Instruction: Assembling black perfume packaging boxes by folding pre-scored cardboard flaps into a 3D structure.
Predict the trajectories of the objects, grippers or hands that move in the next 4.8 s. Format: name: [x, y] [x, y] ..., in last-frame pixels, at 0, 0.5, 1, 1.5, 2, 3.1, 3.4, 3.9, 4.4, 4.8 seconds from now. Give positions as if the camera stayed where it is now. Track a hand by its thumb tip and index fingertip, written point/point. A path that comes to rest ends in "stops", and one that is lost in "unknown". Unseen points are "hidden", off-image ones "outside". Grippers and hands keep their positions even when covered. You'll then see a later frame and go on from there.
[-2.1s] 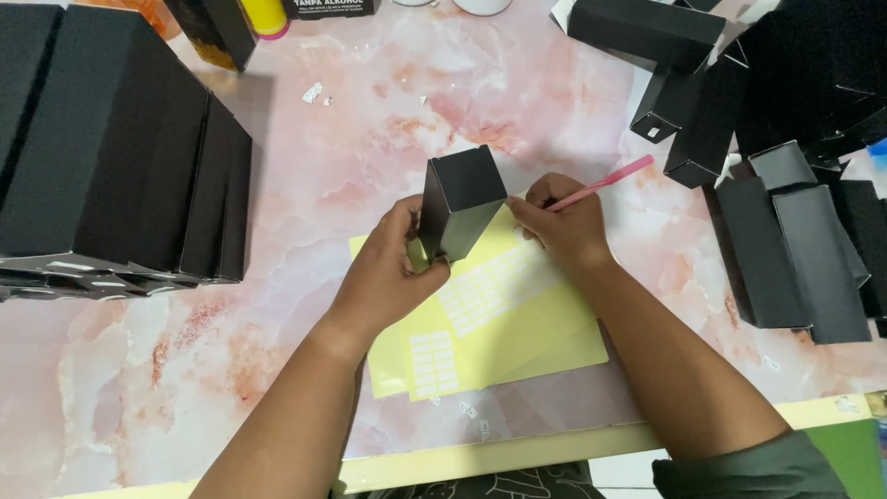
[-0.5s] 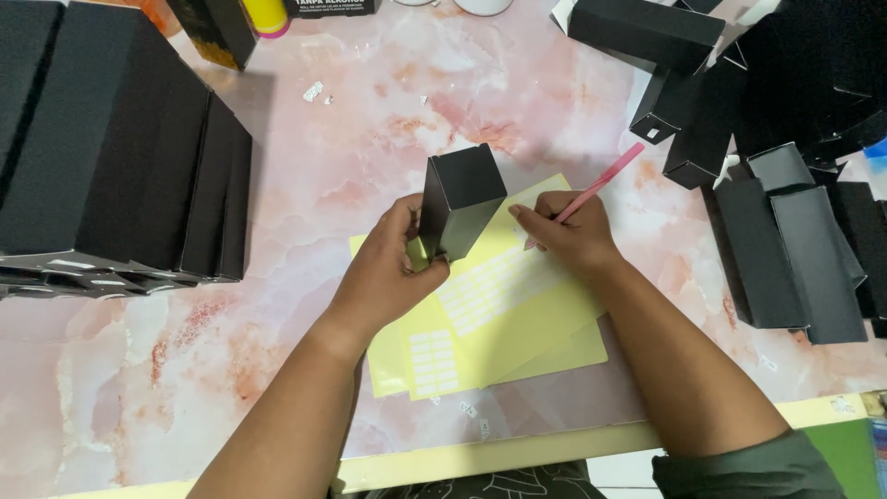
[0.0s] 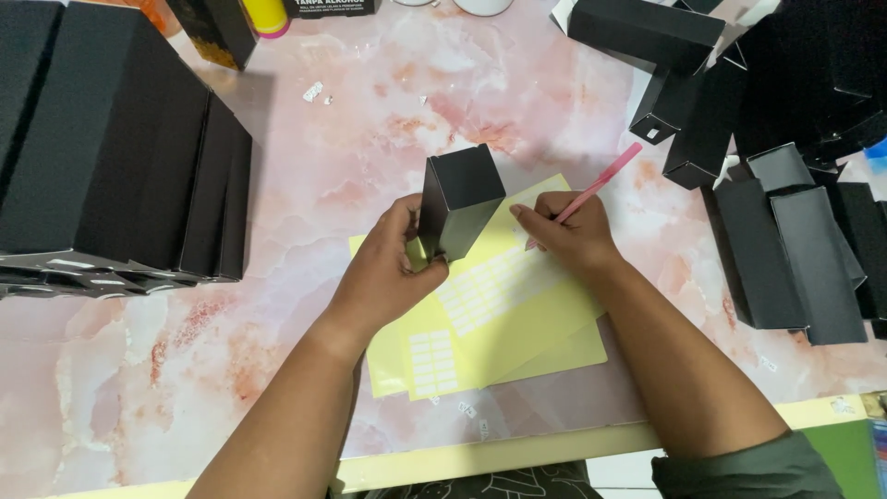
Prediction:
right hand: [516, 209]/[540, 242] [516, 210]/[538, 242] [519, 195]/[537, 220] [513, 197]/[530, 220] [514, 198]/[532, 222] [514, 199]/[533, 222] stops

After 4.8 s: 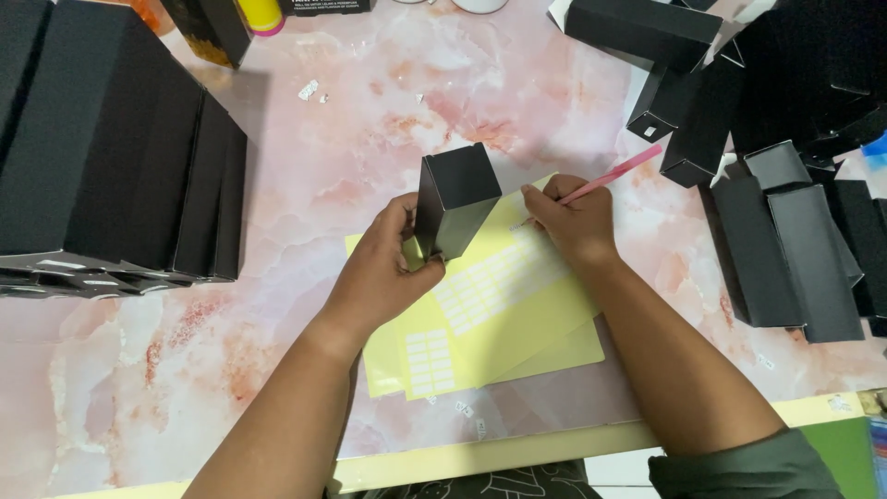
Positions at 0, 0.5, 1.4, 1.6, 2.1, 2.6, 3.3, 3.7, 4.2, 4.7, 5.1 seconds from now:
pink pen: [592, 186] [584, 192] [540, 181] stops
small white label sticker: hidden hidden [517, 230] hidden hidden hidden hidden [523, 212] [513, 239] [479, 257] [471, 262]
left hand: [438, 267]/[431, 204] [437, 267]/[431, 205] [439, 266]/[430, 203] [438, 265]/[429, 204] [440, 267]/[431, 205] [438, 266]/[431, 205] [439, 268]/[431, 204] [450, 262]/[389, 179] [494, 277]/[479, 219] [473, 267]/[447, 203] [464, 270]/[436, 200]
right hand: [520, 193]/[535, 216] [510, 202]/[529, 225] [559, 204]/[581, 176] [529, 223]/[523, 198] [523, 222]/[514, 209] [527, 226]/[520, 223] [527, 232]/[519, 222] [532, 216]/[526, 207] [516, 241]/[517, 236] [489, 271]/[496, 260] [484, 263]/[483, 252]

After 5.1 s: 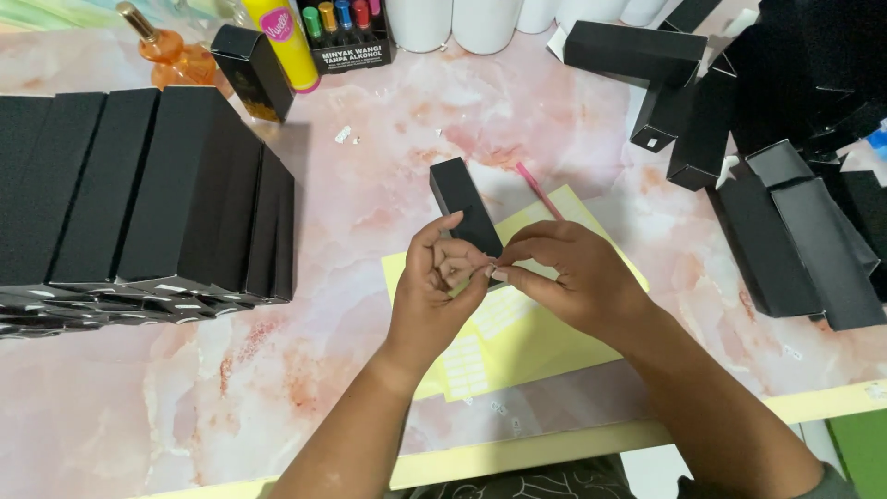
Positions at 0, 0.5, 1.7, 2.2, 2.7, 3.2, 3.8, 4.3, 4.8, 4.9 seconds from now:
black perfume box: [466, 215] [468, 214] [426, 217] [430, 215] [528, 274] [565, 257] [539, 198] [529, 182] [396, 198] [360, 209]
left hand: [486, 277]/[458, 217] [480, 280]/[462, 212] [424, 238]/[386, 232] [459, 246]/[387, 212] [516, 322]/[504, 239] [544, 359]/[540, 238] [475, 257]/[438, 195] [472, 254]/[415, 188] [399, 320]/[319, 284] [374, 330]/[308, 294]
right hand: [504, 269]/[502, 259] [499, 280]/[498, 275] [489, 285]/[493, 277] [494, 271]/[510, 260] [551, 217]/[555, 176] [633, 164]/[616, 181] [598, 169]/[608, 152] [591, 170]/[611, 152] [435, 158]/[447, 122] [386, 164]/[390, 136]

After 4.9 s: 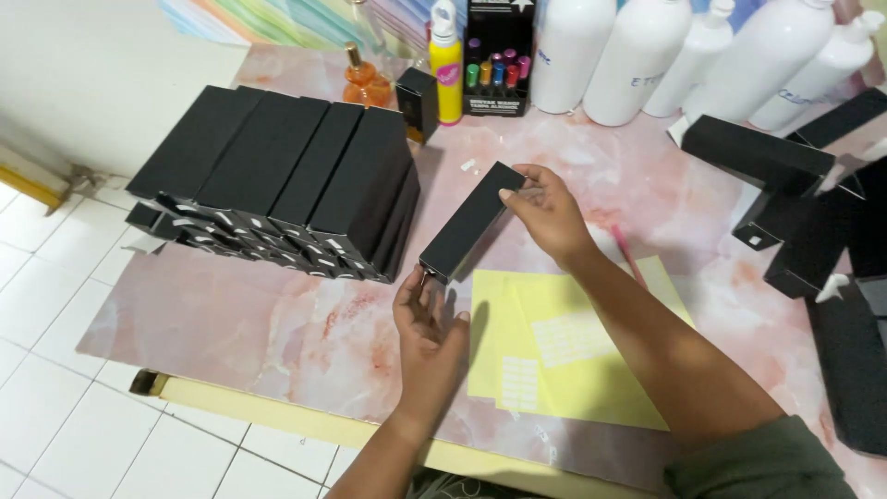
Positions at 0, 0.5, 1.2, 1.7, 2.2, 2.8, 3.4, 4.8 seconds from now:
black perfume box: [471, 222] [425, 225] [417, 227] stops
black perfume box: outside outside outside outside outside outside [776, 320] [625, 252]
left hand: [460, 317]/[419, 273] [449, 308]/[416, 282] [466, 325]/[429, 291] [549, 286]/[559, 266] [555, 287]/[565, 263] outside/[829, 314] [779, 361]/[736, 292] [573, 256]/[536, 203]
right hand: [504, 192]/[512, 171] [445, 202]/[458, 176] [438, 212]/[453, 184] [563, 307]/[572, 271] [579, 313]/[587, 273] [882, 331]/outside [785, 297]/[829, 279] [620, 271]/[623, 235]

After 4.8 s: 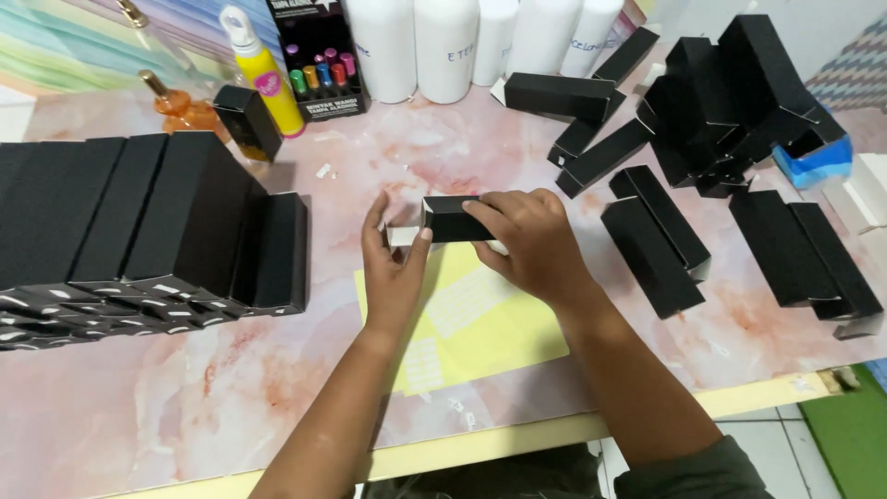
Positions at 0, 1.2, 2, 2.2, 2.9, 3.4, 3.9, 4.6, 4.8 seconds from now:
black perfume box: [474, 218] [484, 220] [495, 216] [496, 220] [503, 225] [497, 236] [492, 233] [462, 251] [461, 252]
left hand: [427, 235]/[380, 195] [395, 226]/[395, 209] [414, 236]/[405, 210] [417, 241]/[407, 214] [421, 245]/[417, 221] [421, 256]/[419, 243] [421, 245]/[400, 223] [437, 260]/[430, 254] [437, 260]/[429, 257]
right hand: [477, 236]/[465, 203] [508, 247]/[518, 196] [541, 196]/[553, 184] [543, 197]/[553, 185] [554, 195]/[554, 194] [545, 197]/[544, 196] [538, 199]/[537, 197] [487, 251]/[491, 237] [484, 252]/[490, 242]

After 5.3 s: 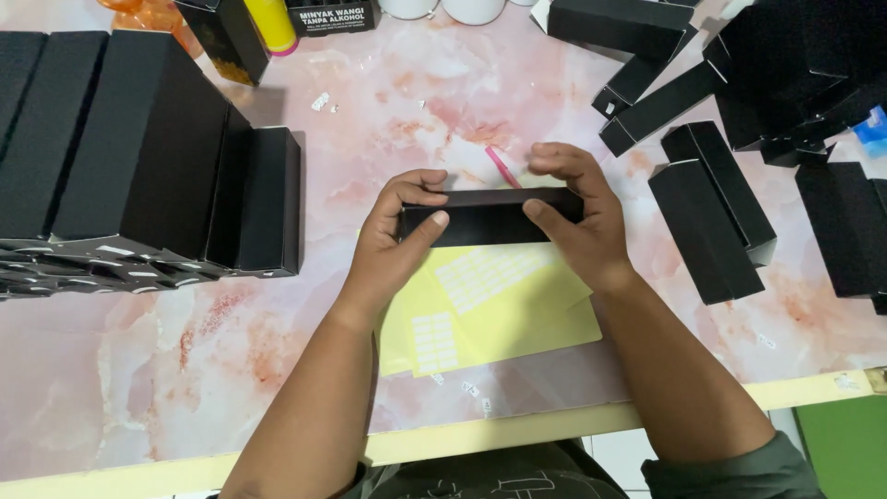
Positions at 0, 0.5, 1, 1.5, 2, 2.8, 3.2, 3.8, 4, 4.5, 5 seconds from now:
black perfume box: [491, 218] [485, 218] [481, 210] [489, 212] [486, 213] [502, 219] [516, 223] [526, 226] [511, 217] [483, 201] [505, 205]
left hand: [444, 215]/[440, 202] [462, 224]/[439, 210] [435, 212]/[406, 166] [443, 210]/[439, 210] [458, 222]/[445, 216] [487, 248]/[442, 167] [484, 252]/[442, 167] [491, 259]/[438, 166] [479, 244]/[417, 155] [460, 235]/[384, 142] [445, 214]/[444, 202]
right hand: [527, 200]/[537, 165] [513, 214]/[518, 201] [534, 213]/[539, 180] [540, 192]/[540, 194] [514, 211]/[520, 198] [489, 221]/[492, 227] [473, 235]/[479, 239] [456, 250]/[459, 251] [461, 241]/[476, 234] [567, 187]/[568, 185] [550, 191]/[553, 184]

